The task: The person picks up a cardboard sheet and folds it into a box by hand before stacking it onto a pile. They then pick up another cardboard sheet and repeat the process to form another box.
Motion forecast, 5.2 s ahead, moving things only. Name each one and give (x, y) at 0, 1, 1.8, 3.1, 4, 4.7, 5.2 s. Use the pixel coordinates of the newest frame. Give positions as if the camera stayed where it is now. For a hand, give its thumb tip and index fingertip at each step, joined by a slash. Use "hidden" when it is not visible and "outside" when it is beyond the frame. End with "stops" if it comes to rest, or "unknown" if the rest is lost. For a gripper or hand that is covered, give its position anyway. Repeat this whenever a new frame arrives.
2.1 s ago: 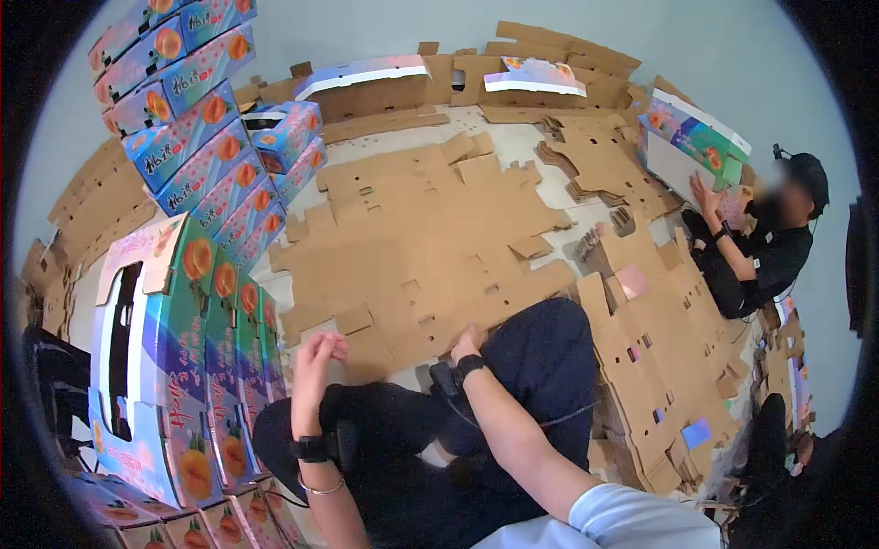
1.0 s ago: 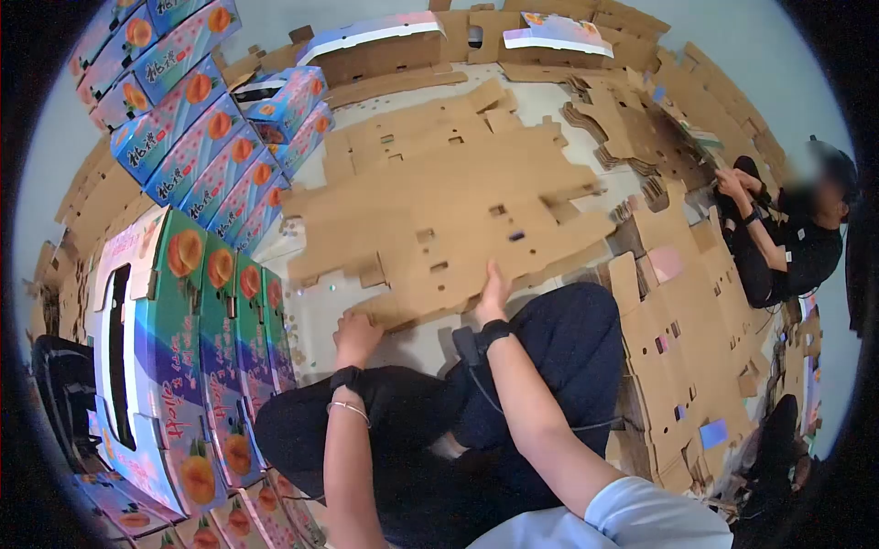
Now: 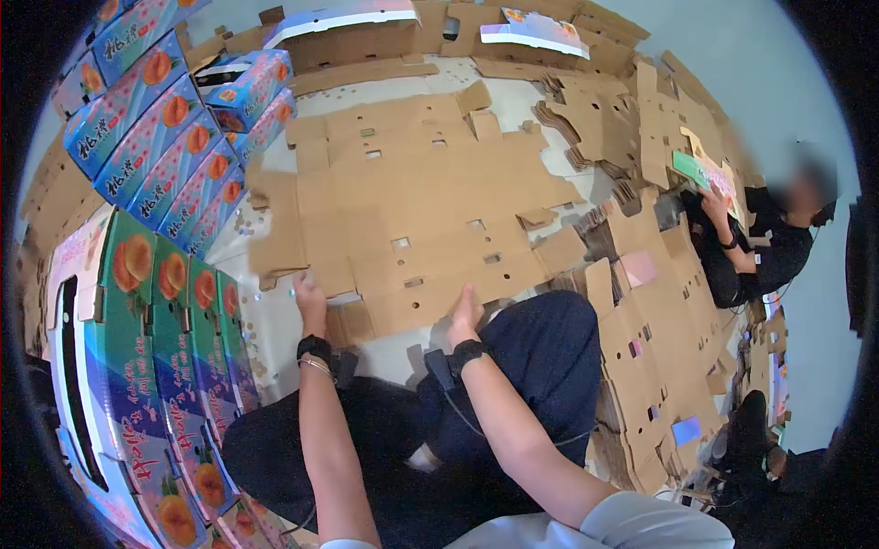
flattened brown cardboard box: (409, 206) (420, 187) stops
colorful peach-print cardboard box: (103, 373) (103, 373) (103, 373) (408, 370) (443, 413) (462, 415) (426, 381)
left hand: (321, 279)/(307, 268) (363, 295)/(344, 290) (350, 280)/(331, 262) (377, 340)/(365, 351) (455, 399)/(432, 408) (447, 381)/(419, 387) (421, 362)/(406, 382)
right hand: (469, 281)/(465, 285) (476, 273)/(459, 274) (384, 362)/(392, 383) (563, 314)/(549, 282) (530, 332)/(526, 328) (532, 350)/(561, 363) (530, 315)/(527, 291)

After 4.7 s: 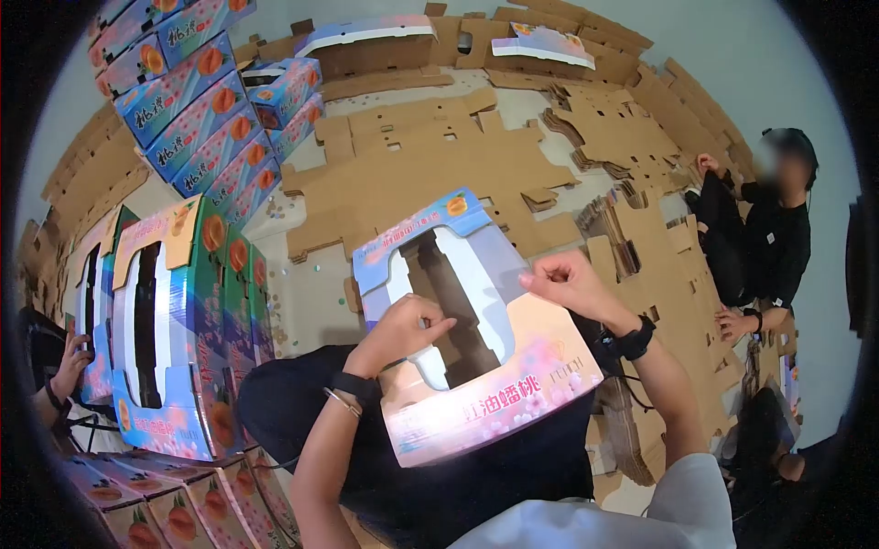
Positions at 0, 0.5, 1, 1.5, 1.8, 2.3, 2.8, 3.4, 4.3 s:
colorful peach-print cardboard box: (460, 323) (431, 289) (395, 281) (416, 282) (430, 273) (464, 235) (450, 257) (450, 265) (477, 279)
left hand: (453, 323)/(428, 330) (430, 297)/(416, 316) (410, 283)/(400, 299) (426, 288)/(407, 295) (398, 284)/(378, 301) (434, 297)/(412, 285) (471, 320)/(446, 325) (470, 308)/(447, 311) (514, 341)/(498, 354)
right hand: (522, 280)/(550, 296) (517, 243)/(513, 224) (464, 376)/(419, 345) (449, 372)/(421, 349) (481, 367)/(465, 351) (573, 295)/(566, 289) (516, 373)/(490, 368) outside (542, 336)/(547, 334)

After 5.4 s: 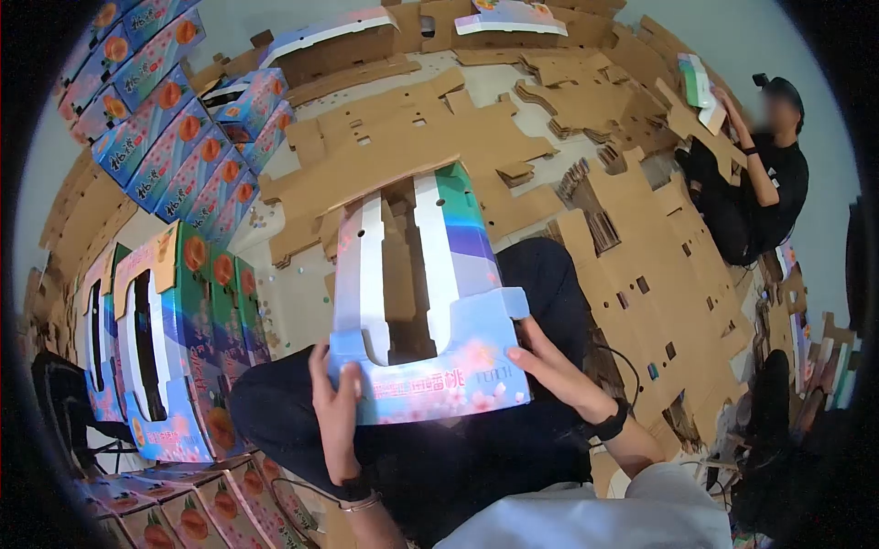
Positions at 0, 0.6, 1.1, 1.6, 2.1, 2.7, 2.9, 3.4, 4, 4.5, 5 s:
colorful peach-print cardboard box: (416, 295) (379, 327) (391, 311) (340, 300) (312, 356) (420, 185) (460, 203) (424, 122) (392, 171) (398, 167) (405, 168)
left hand: (337, 362)/(316, 342) (316, 503)/(298, 459) (427, 381)/(398, 369) (415, 354)/(384, 350) (426, 422)/(417, 391) (370, 374)/(374, 347) (370, 352)/(381, 330) (245, 131)/(265, 88) (367, 290)/(367, 261) (365, 287)/(355, 256) (373, 293)/(355, 263)
right hand: (510, 350)/(508, 302) (549, 225)/(519, 202) (473, 455)/(441, 442) (505, 337)/(518, 337) (473, 337)/(434, 302) (609, 212)/(582, 194) (629, 226)/(607, 210) (605, 45)/(575, 15) (511, 232)/(499, 221) (519, 232)/(492, 191) (530, 232)/(517, 196)

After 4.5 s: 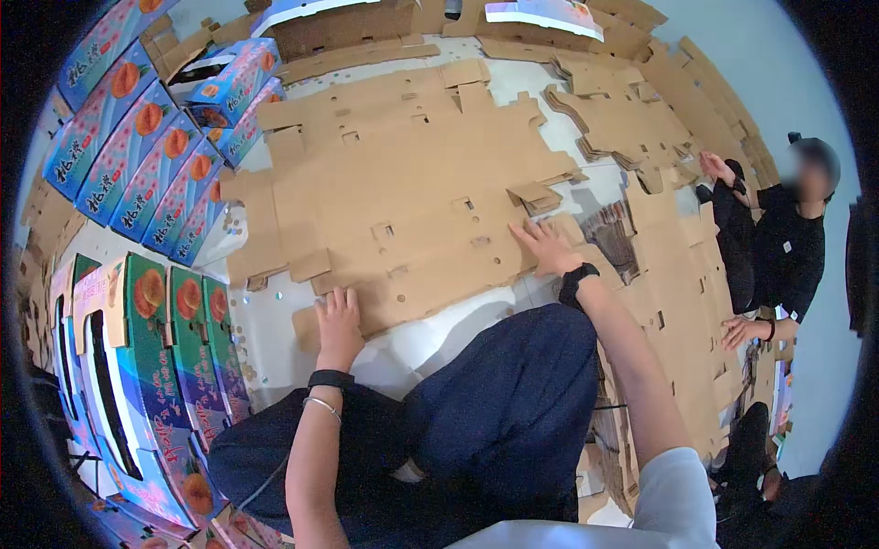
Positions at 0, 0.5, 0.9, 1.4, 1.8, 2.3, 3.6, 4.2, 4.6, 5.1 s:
colorful peach-print cardboard box: (130, 388) (130, 388) (130, 388) (130, 388) (122, 393) (354, 475) (411, 465) (427, 484) (456, 494) (455, 478)
left hand: (354, 326)/(345, 290) (364, 333)/(344, 298) (358, 334)/(342, 293) (253, 344)/(223, 289) (159, 393)/(102, 367) (400, 534)/(413, 495) (460, 541)/(487, 507) outside/(496, 541) (398, 527)/(471, 528) (393, 516)/(448, 499)
right hand: (537, 275)/(514, 224) (545, 269)/(537, 227) (540, 273)/(533, 230) (407, 522)/(395, 502) (434, 544)/(412, 525) (561, 501)/(566, 485) (489, 368)/(481, 301) (564, 372)/(547, 359) (576, 429)/(554, 377) (486, 362)/(491, 333)

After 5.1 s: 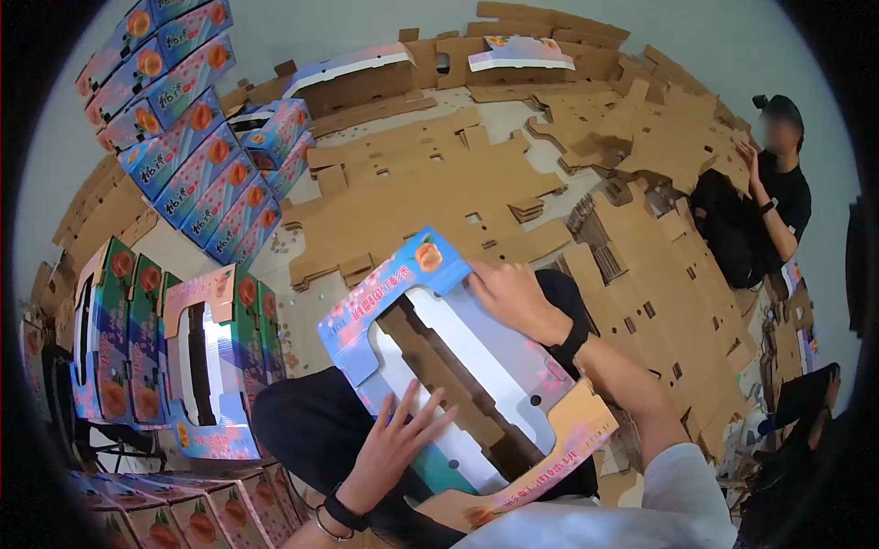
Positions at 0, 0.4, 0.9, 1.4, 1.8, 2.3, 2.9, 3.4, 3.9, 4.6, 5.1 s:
colorful peach-print cardboard box: (460, 384) (460, 394) (453, 383) (526, 352) (550, 364) (542, 372) (486, 333) (530, 347) (501, 324) (448, 93) (414, 181)
left hand: (411, 438)/(456, 409) (422, 438)/(461, 414) (415, 435)/(452, 411) (439, 381)/(489, 387) (483, 409)/(528, 403) (463, 419)/(507, 413) (379, 391)/(392, 375) (338, 394)/(359, 386) (328, 348)/(336, 316) (257, 309)/(258, 311) (282, 316)/(280, 317)
right hand: (473, 284)/(475, 266) (396, 372)/(355, 357) (347, 377)/(345, 372) (429, 294)/(429, 285) (449, 331)/(450, 324) (446, 333)/(426, 328) (559, 344)/(529, 343) (685, 334)/(667, 320) (677, 329)/(659, 310) (581, 5)/outside (466, 257)/(466, 255)

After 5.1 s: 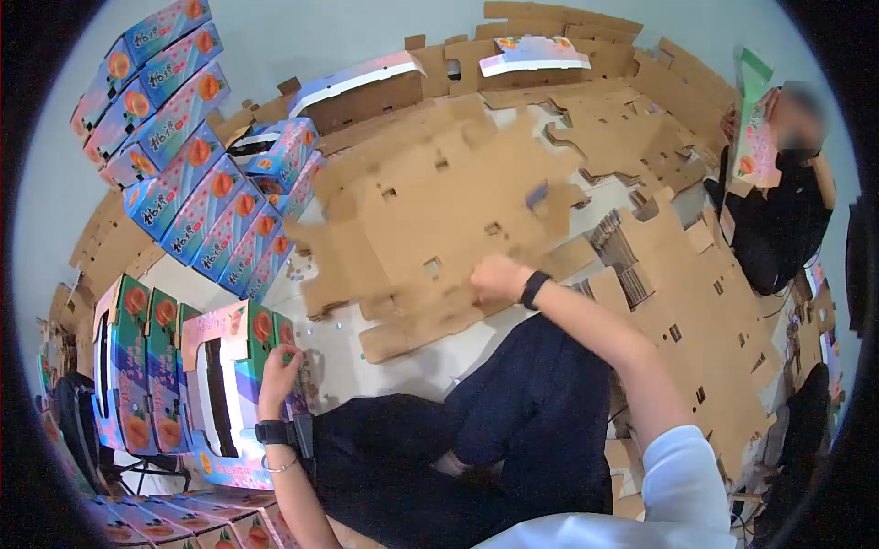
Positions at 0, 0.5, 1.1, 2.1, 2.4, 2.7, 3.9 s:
colorful peach-print cardboard box: (426, 213) (446, 225) (446, 218) (423, 235) stops
colorful peach-print cardboard box: (231, 391) (231, 391) (231, 391) (208, 366) (292, 307) (417, 304) (461, 416)
left hand: (297, 355)/(295, 354) (410, 355)/(397, 313) (400, 355)/(388, 323) (252, 365)/(208, 352) (369, 391)/(310, 339) (523, 411)/(464, 374) (527, 444)/(507, 409)
right hand: (485, 288)/(485, 285) (567, 261)/(561, 252) (565, 267)/(552, 254) (415, 519)/(407, 512) (471, 439)/(474, 417) (543, 378)/(641, 310) (420, 403)/(375, 393)

